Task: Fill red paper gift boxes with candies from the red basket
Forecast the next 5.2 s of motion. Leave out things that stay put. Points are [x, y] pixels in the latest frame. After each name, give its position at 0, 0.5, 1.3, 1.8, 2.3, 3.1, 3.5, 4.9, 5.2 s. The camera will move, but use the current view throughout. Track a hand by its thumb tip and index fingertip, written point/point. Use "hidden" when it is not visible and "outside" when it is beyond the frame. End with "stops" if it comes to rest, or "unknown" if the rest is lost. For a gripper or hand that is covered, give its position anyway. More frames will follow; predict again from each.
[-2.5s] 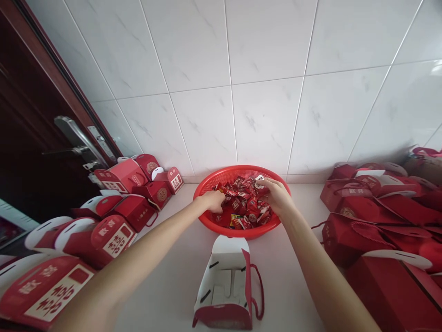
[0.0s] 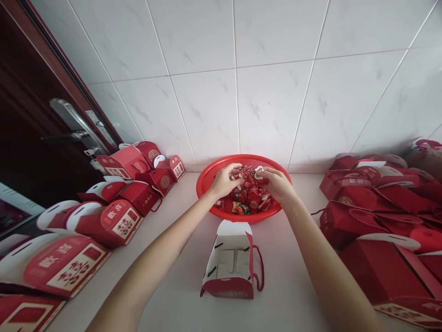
small red paper gift box with cord handles: [231, 266] [231, 266] [231, 266] [231, 266] [231, 266] [231, 266] [231, 266] [234, 276] [235, 274]
bunch of red wrapped candy packets: [260, 177] [267, 174] [268, 173] [277, 180] [282, 187] [246, 206] [247, 207] [238, 244] [245, 246]
orange wrapped candy: hidden hidden hidden [233, 194] [226, 255] hidden hidden hidden hidden
left hand: [244, 180]/[243, 168] [247, 205]/[244, 197] [240, 211]/[245, 207] [236, 195]/[234, 191] [228, 256]/[250, 241] [237, 210]/[243, 199] [236, 215]/[241, 215] [227, 259]/[226, 257] [230, 259]/[222, 264]
right hand: [255, 171]/[259, 173] [261, 169]/[264, 170] [263, 168]/[265, 169] [280, 173]/[283, 170] [287, 179]/[289, 177] [253, 204]/[252, 203] [253, 204]/[254, 205] [245, 250]/[252, 258] [251, 244]/[261, 252]

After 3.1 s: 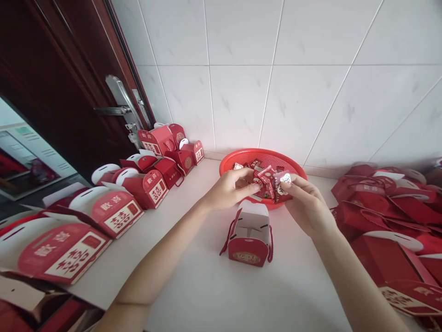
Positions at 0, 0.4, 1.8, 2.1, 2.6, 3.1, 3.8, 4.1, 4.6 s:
small red paper gift box with cord handles: [249, 239] [249, 239] [248, 244] [248, 243] [248, 242] [252, 242] [256, 241] [257, 244] [256, 248]
bunch of red wrapped candy packets: [273, 184] [273, 186] [260, 215] [265, 218] [264, 219] [257, 224] [268, 227] [264, 237] [259, 242]
left hand: [265, 187]/[268, 181] [262, 191]/[264, 193] [248, 226]/[248, 224] [249, 228]/[244, 229] [239, 223]/[248, 221] [238, 219]/[252, 224] [242, 215]/[256, 224] [247, 255]/[254, 225] [244, 257]/[248, 229]
right hand: [283, 181]/[280, 182] [282, 182]/[280, 184] [267, 218]/[273, 225] [272, 216]/[280, 223] [270, 215]/[278, 222] [256, 223]/[262, 227] [269, 221]/[270, 225] [265, 225]/[260, 229] [264, 237]/[259, 239]

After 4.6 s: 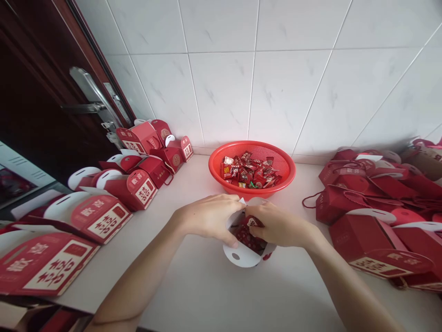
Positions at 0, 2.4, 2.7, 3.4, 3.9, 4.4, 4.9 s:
right hand: [255, 226]/[250, 229] [253, 214]/[253, 221] [263, 209]/[259, 214] [258, 222]/[261, 229] [249, 232]/[248, 241] [268, 218]/[256, 217] [254, 230]/[260, 235]

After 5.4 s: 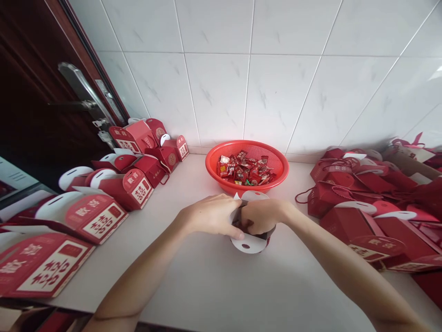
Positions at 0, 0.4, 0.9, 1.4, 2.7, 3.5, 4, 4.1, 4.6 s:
small red paper gift box with cord handles: [251, 229] [250, 226] [252, 224] [250, 224] [250, 222] [249, 222] [249, 223] [249, 224] [249, 219]
left hand: [242, 238]/[238, 222] [244, 237]/[241, 218] [249, 237]/[259, 201] [257, 208]/[260, 209] [256, 203]/[261, 199] [250, 211]/[249, 205] [242, 228]/[243, 223] [244, 226]/[246, 223] [245, 223]/[238, 209]
right hand: [251, 230]/[257, 233] [264, 200]/[256, 201] [257, 216]/[273, 225] [261, 210]/[272, 223] [261, 213]/[270, 229] [262, 211]/[271, 226] [260, 213]/[269, 226] [260, 214]/[269, 226] [265, 198]/[263, 192]

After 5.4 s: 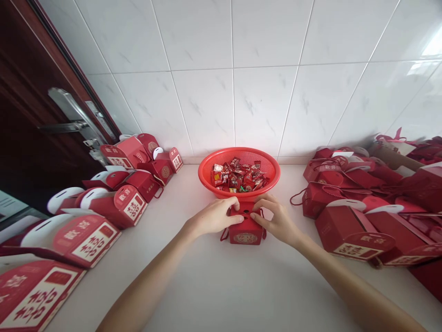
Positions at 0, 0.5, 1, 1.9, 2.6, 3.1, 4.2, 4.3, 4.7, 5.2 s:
small red paper gift box with cord handles: [246, 224] [247, 224] [248, 225] [248, 226] [251, 222] [254, 231] [257, 227] stops
left hand: [243, 218]/[236, 214] [244, 216]/[237, 211] [246, 219]/[235, 216] [243, 209]/[236, 206] [242, 205]/[251, 197] [255, 223]/[261, 197] [250, 222]/[252, 215] [251, 223]/[252, 215] [253, 224]/[254, 216] [257, 226]/[255, 213]
right hand: [252, 212]/[254, 214] [255, 209]/[257, 202] [258, 206]/[261, 200] [252, 219]/[245, 217] [249, 198]/[245, 196] [256, 207]/[246, 199] [250, 208]/[244, 204] [250, 208]/[245, 203] [253, 212]/[247, 204] [261, 206]/[250, 205]

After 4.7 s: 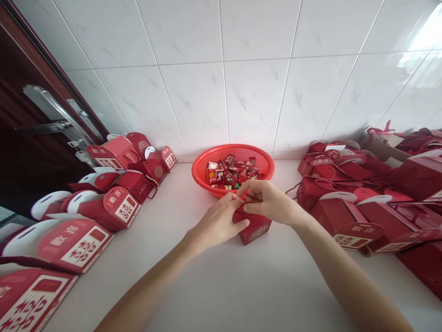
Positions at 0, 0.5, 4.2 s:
small red paper gift box with cord handles: [253, 224] [253, 221] [390, 173]
right hand: [247, 209]/[240, 201] [255, 203]/[244, 201] [387, 153]/[395, 153]

